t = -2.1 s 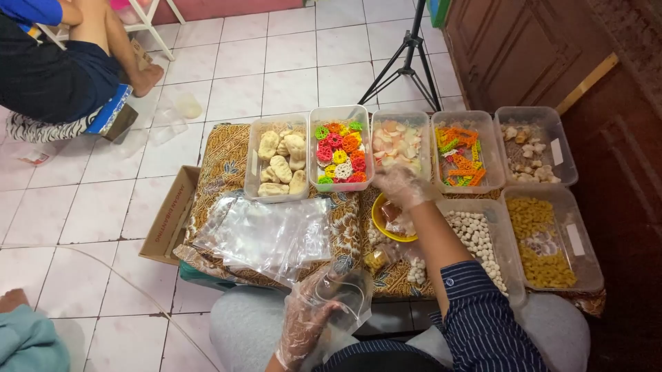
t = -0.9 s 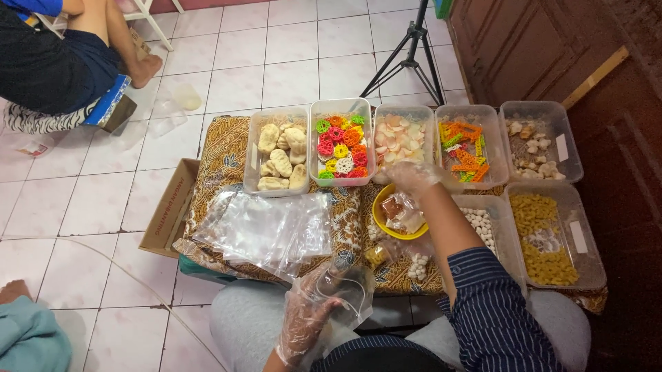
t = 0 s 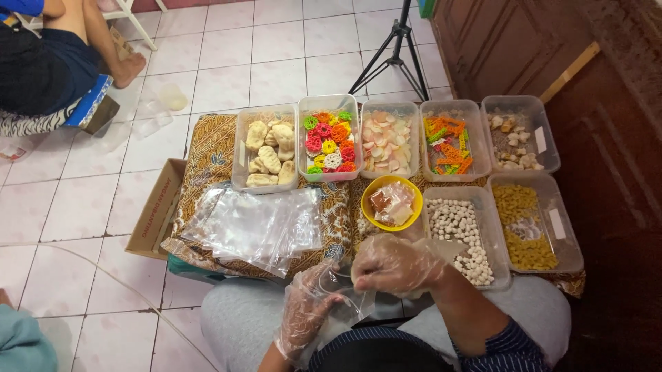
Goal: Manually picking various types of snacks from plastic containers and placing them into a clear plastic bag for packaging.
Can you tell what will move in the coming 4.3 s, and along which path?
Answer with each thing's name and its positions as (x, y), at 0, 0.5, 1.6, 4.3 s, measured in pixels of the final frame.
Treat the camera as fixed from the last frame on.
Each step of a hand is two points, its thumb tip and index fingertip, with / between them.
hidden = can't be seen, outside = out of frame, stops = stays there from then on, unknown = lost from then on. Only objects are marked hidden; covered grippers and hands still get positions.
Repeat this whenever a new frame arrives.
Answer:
clear plastic bag: (344, 298) (342, 296) (339, 294) (334, 284)
left hand: (344, 295)/(337, 261) (338, 295)/(328, 261) (336, 295)/(332, 259) (335, 285)/(323, 249)
right hand: (356, 279)/(373, 287) (382, 182)/(363, 170) (375, 204)/(371, 197) (381, 162)/(376, 158)

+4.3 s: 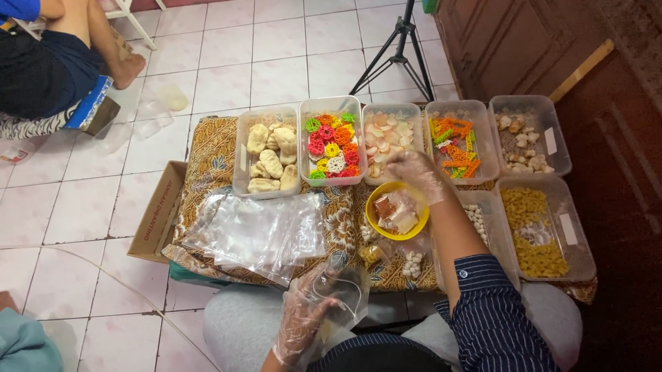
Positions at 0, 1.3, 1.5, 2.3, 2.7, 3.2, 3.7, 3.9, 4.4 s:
clear plastic bag: (339, 298) (345, 301) (343, 301) (345, 304) (346, 309) (339, 306) (341, 302) (343, 305) (347, 312)
left hand: (340, 299)/(328, 261) (344, 302)/(337, 267) (343, 302)/(334, 267) (345, 303)/(338, 271) (346, 307)/(339, 272) (338, 305)/(334, 272) (340, 303)/(336, 271) (341, 303)/(337, 268) (345, 310)/(340, 275)
right hand: (387, 169)/(381, 165) (395, 183)/(392, 163) (403, 219)/(367, 177) (392, 243)/(393, 245) (382, 249)/(374, 243) (413, 204)/(369, 183) (391, 177)/(388, 173) (363, 250)/(371, 257) (369, 183)/(392, 168)

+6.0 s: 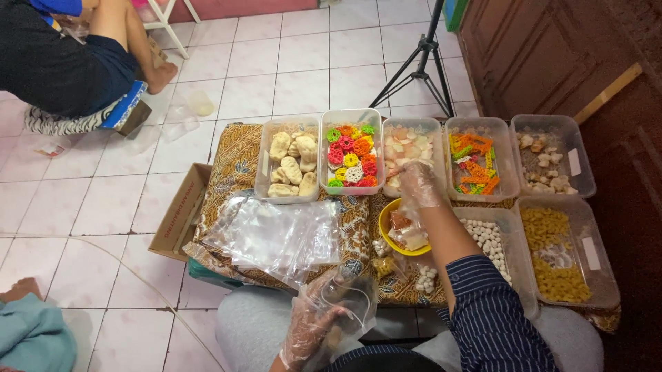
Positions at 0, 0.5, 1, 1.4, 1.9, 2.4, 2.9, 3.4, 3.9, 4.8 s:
clear plastic bag: (345, 307) (352, 309) (357, 327) (371, 304) (382, 328) (371, 300) (387, 304) (389, 291) (392, 278) (417, 261)
left hand: (346, 309)/(340, 274) (351, 307)/(348, 275) (376, 349)/(361, 301) (336, 309)/(329, 300) (339, 301)/(348, 311) (330, 291)/(345, 303) (335, 290)/(350, 298) (339, 276)/(349, 280) (343, 258)/(349, 265) (365, 257)/(372, 259)
right hand: (413, 182)/(408, 179) (381, 247)/(387, 255) (378, 323)/(368, 308) (401, 338)/(393, 303) (438, 353)/(424, 338) (585, 280)/(588, 270) (549, 268)/(547, 259) (574, 181)/(576, 180) (541, 177)/(534, 169) (511, 256)/(504, 251)

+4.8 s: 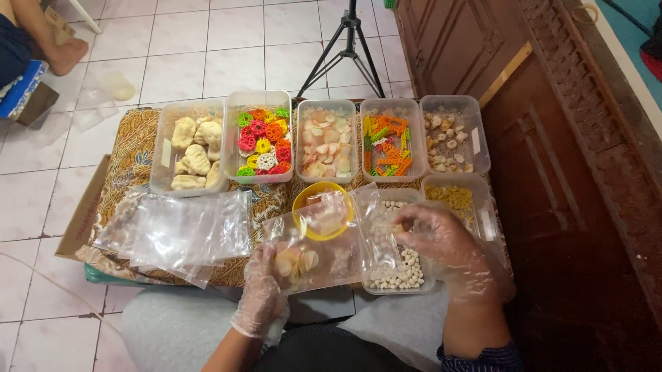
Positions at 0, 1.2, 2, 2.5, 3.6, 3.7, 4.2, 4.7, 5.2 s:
clear plastic bag: (326, 243) (328, 245) (331, 240) (330, 245) (336, 241) (335, 242) (339, 244) (339, 255) (344, 247)
small beige dumpling: hidden hidden (465, 143) (401, 230) hidden hidden hidden hidden hidden
small beige dumpling: hidden hidden hidden hidden hidden hidden (428, 204) (408, 226) hidden
left hand: (272, 244)/(282, 245) (277, 255)/(277, 240) (282, 243)/(285, 236) (284, 248)/(286, 243) (286, 244)/(296, 238) (286, 244)/(295, 238) (288, 246)/(294, 246) (292, 256)/(295, 252) (293, 251)/(310, 255)
right hand: (397, 233)/(392, 229) (457, 154)/(460, 140) (459, 152)/(460, 136) (403, 240)/(393, 227) (445, 164)/(445, 167) (447, 163)/(444, 163) (419, 210)/(417, 192) (398, 238)/(391, 224) (437, 188)/(437, 173)

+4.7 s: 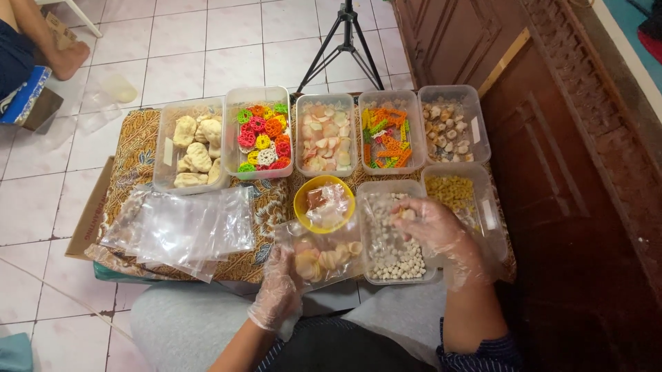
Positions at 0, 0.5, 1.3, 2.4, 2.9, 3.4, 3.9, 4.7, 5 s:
clear plastic bag: (339, 246) (344, 237) (341, 232) (343, 231) (331, 234) (300, 257) (278, 286) (214, 291) (202, 270)
left hand: (293, 248)/(296, 244) (294, 243)/(310, 247) (291, 237)/(299, 235) (293, 235)/(308, 233) (281, 241)/(290, 236) (265, 282)/(249, 262) (238, 274)/(247, 276) (188, 293)/(195, 267) (171, 272)/(184, 257)
right hand: (397, 227)/(389, 214) (433, 175)/(433, 160) (425, 150)/(426, 141) (462, 133)/(448, 116) (398, 197)/(385, 191) (366, 239)/(354, 231) (295, 305)/(274, 290) (193, 315)/(173, 274) (200, 284)/(175, 260)

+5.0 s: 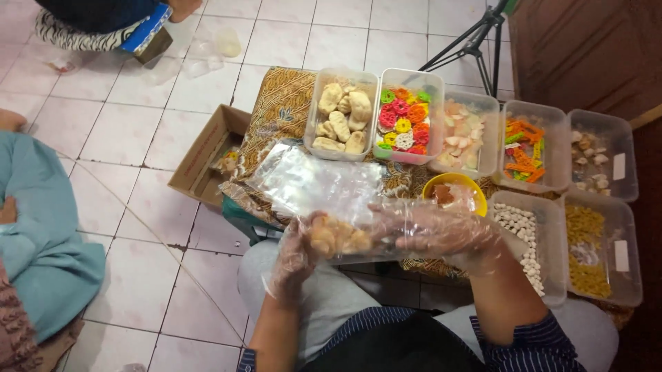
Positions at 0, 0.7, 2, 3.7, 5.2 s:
clear plastic bag: (362, 232) (319, 209) stops
red flower-shaped cracker: (417, 151) (417, 151) (417, 151) (330, 204) (327, 197)
green flower-shaped cracker: (384, 147) (384, 147) (384, 147) (384, 147) (337, 209)
yellow flower-shaped cracker: (391, 138) (391, 138) (391, 138) (391, 138) (378, 138)
left hand: (313, 226)/(322, 216) (271, 212)/(279, 200) (265, 211)/(279, 202) (265, 215)/(284, 203) (272, 203)/(288, 202)
right hand: (399, 245)/(363, 217) (368, 135)/(367, 111) (408, 119)/(416, 101) (409, 153)/(395, 129) (376, 147)/(370, 137)

